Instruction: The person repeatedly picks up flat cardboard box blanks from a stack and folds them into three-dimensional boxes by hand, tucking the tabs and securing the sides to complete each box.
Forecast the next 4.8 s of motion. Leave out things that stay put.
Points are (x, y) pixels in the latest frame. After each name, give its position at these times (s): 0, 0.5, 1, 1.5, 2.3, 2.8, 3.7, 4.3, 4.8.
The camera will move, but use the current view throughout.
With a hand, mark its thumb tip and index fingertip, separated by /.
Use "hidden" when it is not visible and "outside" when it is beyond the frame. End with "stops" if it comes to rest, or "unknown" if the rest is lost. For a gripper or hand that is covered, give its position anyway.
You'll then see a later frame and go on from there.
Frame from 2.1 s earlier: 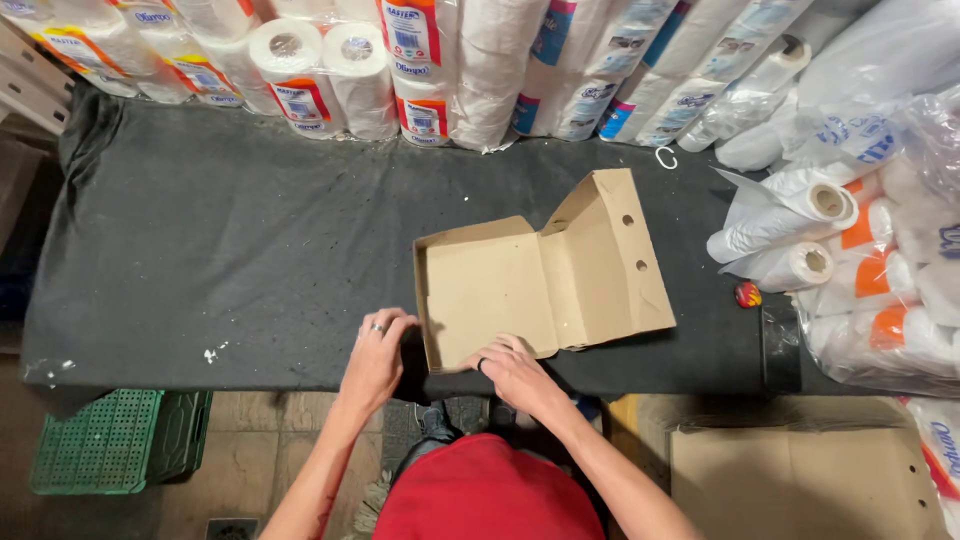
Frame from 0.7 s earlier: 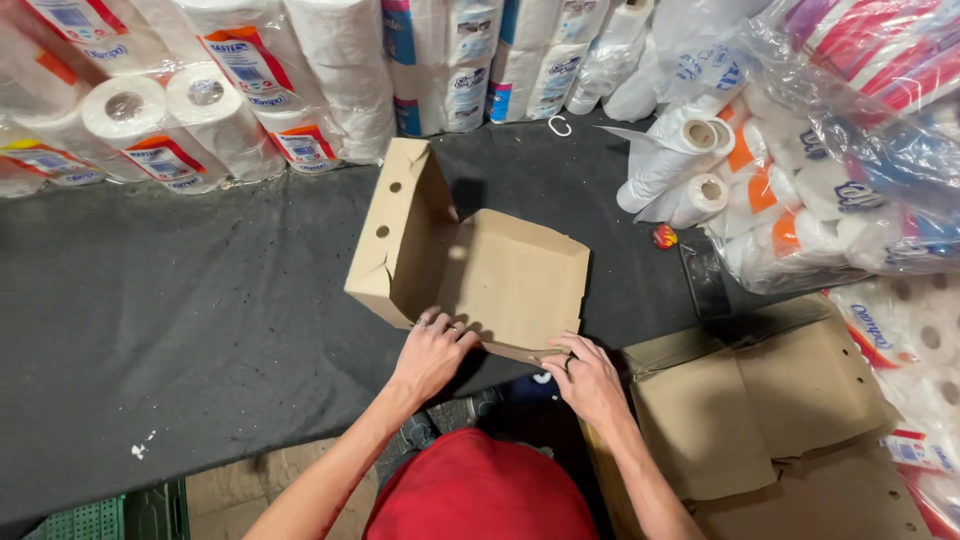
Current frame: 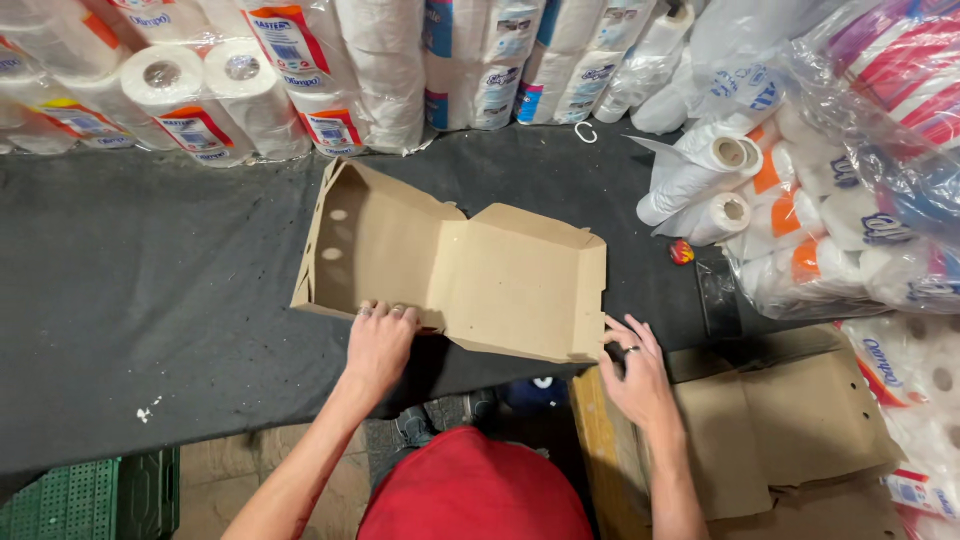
brown cardboard clamshell box: (450, 273) (448, 271) (447, 276) (443, 256) (421, 222) (424, 222) (492, 318) (705, 450) (760, 460)
left hand: (416, 324)/(412, 322) (413, 339)/(409, 338) (379, 331)/(378, 331) (360, 402)/(347, 385) (376, 395)/(390, 363) (366, 387)/(382, 369) (632, 453)/(640, 441) (618, 401)/(631, 362) (695, 393)/(703, 393)
right hand: (591, 357)/(593, 348) (433, 342)/(439, 337) (468, 375)/(481, 376) (549, 287)/(567, 275) (486, 360)/(493, 357) (508, 363)/(507, 361) (542, 422)/(519, 419) outside (837, 515)/(864, 520)

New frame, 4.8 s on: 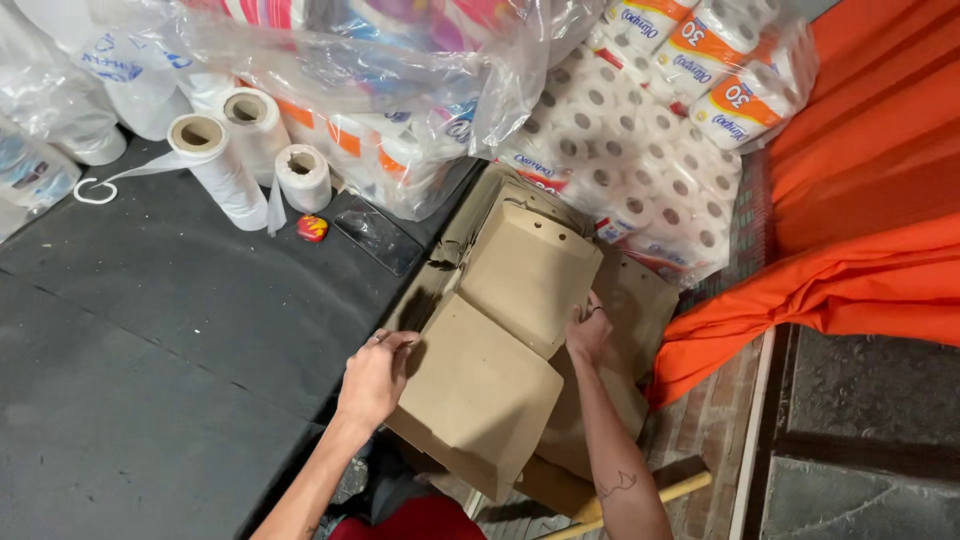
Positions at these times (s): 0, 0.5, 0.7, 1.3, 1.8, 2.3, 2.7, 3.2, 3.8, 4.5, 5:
brown cardboard clamshell box: (502, 333) (505, 299) (505, 297) (501, 295) (502, 300) (507, 302) (503, 303) (503, 304) (495, 298) (497, 298) (489, 301)
left hand: (405, 351)/(413, 342) (427, 311)/(435, 303) (432, 312)/(440, 305) (399, 353)/(405, 346) (418, 369)/(424, 333) (434, 343)/(450, 309) (425, 340)/(441, 314) (424, 333)/(442, 309) (421, 346)/(428, 310) (388, 437)/(400, 411) outside
right hand: (577, 307)/(592, 293) (565, 283)/(565, 278) (555, 283)/(565, 276) (528, 358)/(553, 336) (529, 357)/(542, 356) (532, 363)/(549, 348) (527, 359)/(546, 334) (523, 359)/(543, 342) (506, 377)/(533, 342) (444, 391)/(453, 357) (267, 483)/(261, 477)

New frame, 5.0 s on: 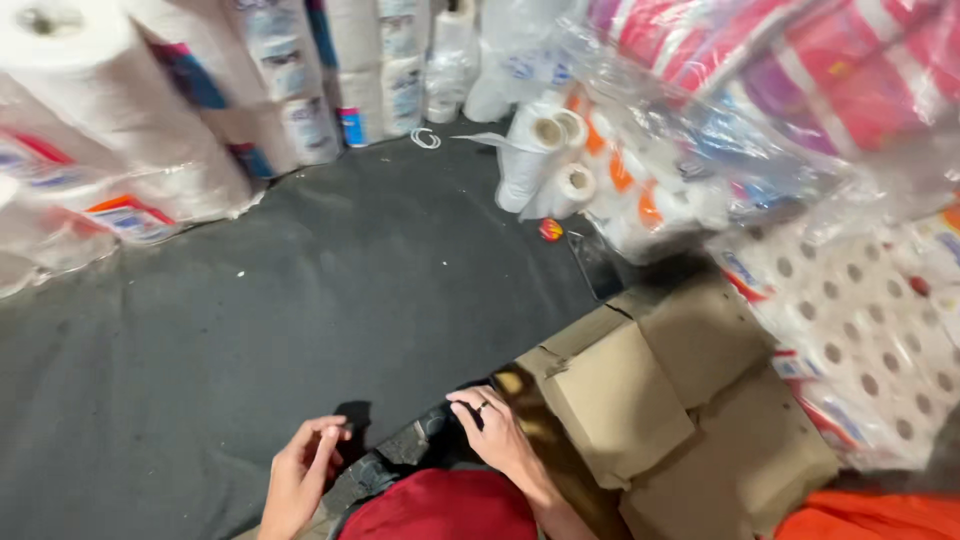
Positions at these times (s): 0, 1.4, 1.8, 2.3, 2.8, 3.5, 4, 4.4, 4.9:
brown cardboard clamshell box: (663, 368) (663, 368) (663, 368) (663, 368) (663, 368) (664, 364) (666, 371) (490, 385) (272, 347)
left hand: (336, 433)/(350, 427) (218, 333)/(181, 302) (324, 410)/(325, 383) unknown
right hand: (461, 403)/(454, 396) (255, 334)/(251, 288) (373, 345)/(370, 311) (577, 270)/(617, 250) (582, 285)/(614, 264) (594, 436)/(596, 421) (675, 436)/(675, 421) (621, 391)/(622, 378) (390, 412)/(373, 380)

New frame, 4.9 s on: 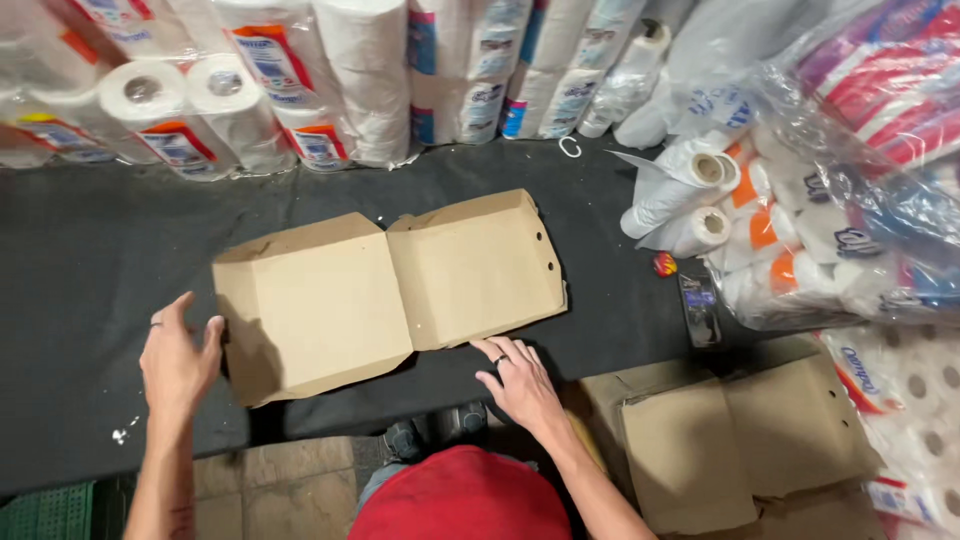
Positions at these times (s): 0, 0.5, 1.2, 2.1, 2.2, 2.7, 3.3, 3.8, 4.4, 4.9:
brown cardboard clamshell box: (399, 288) (401, 291) (404, 282) (470, 273) (470, 273) (470, 273) (478, 277) (415, 266) (425, 272) (423, 271)
left hand: (222, 319)/(196, 314) (419, 360)/(421, 345) (419, 347)/(433, 335) (343, 389)/(347, 382) (344, 388)/(351, 381) (379, 371)/(373, 354) (417, 352)/(420, 341) (471, 360)/(462, 346) (476, 346)/(463, 350) (477, 352)/(466, 355)
right hand: (480, 380)/(474, 346) (459, 330)/(464, 332) (454, 342)/(455, 333) (402, 369)/(408, 362) (399, 362)/(406, 362) (408, 367)/(408, 364) (548, 326)/(548, 331) (526, 393)/(533, 367) (537, 393)/(536, 389) (514, 369)/(517, 372)

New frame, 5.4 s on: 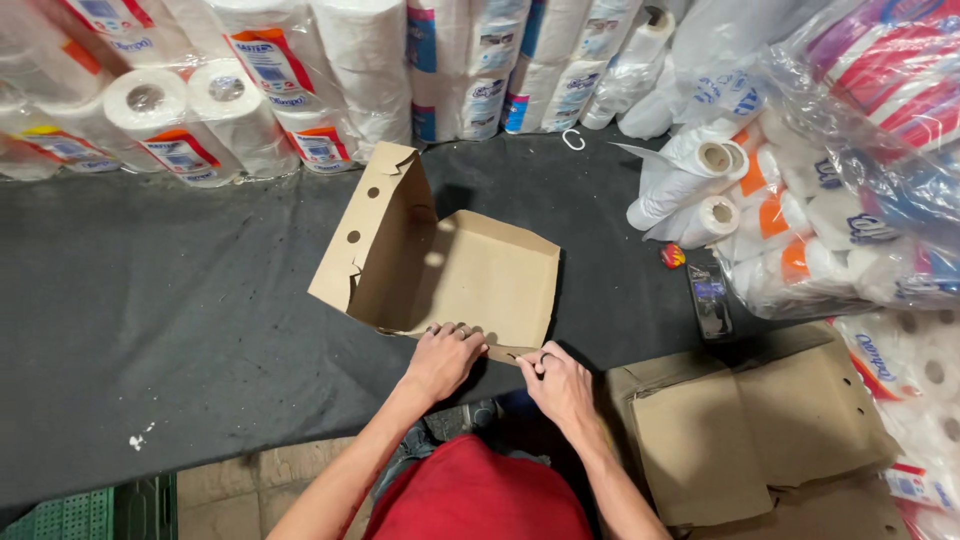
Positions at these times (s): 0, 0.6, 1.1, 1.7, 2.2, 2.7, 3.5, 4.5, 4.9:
brown cardboard clamshell box: (435, 270) (436, 286) (426, 286) (417, 276) (422, 261) (414, 293) (413, 284) (413, 289) (405, 292)
left hand: (482, 347)/(473, 349) (392, 361)/(394, 357) (391, 358)/(386, 358) (350, 431)/(371, 404) (459, 361)/(473, 347) (466, 349)/(442, 349) (363, 367)/(364, 351) (360, 361)/(349, 354) (310, 306)/(347, 320)
right hand: (525, 363)/(530, 365) (452, 365)/(456, 348) (419, 360)/(427, 358) (467, 308)/(504, 276) (469, 355)/(477, 326) (494, 351)/(494, 342) (456, 351)/(478, 351) (463, 353)/(478, 339) (492, 305)/(481, 304)

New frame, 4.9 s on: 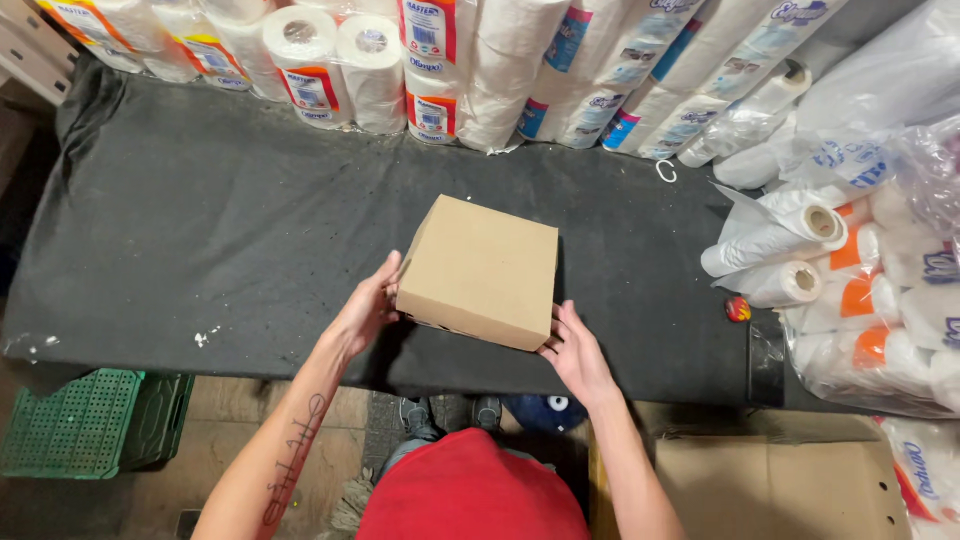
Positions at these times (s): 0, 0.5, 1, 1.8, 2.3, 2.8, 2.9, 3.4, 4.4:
brown cardboard clamshell box: (480, 270) (490, 279) (420, 264) (145, 154) hidden hidden hidden hidden (189, 132)
brown cardboard clamshell box: (773, 489) (773, 489) (773, 489) (773, 489) (828, 489) (864, 509) (872, 518) outside (484, 219)
left hand: (390, 259)/(415, 282) (437, 294)/(418, 293) (381, 318)/(364, 314) (158, 203)/(148, 209) unknown
right hand: (563, 304)/(547, 301) (527, 317)/(540, 313) (471, 323)/(488, 297) (606, 448)/(605, 435) (662, 536)/outside outside outside (670, 362)/(680, 337) (502, 303)/(499, 300)

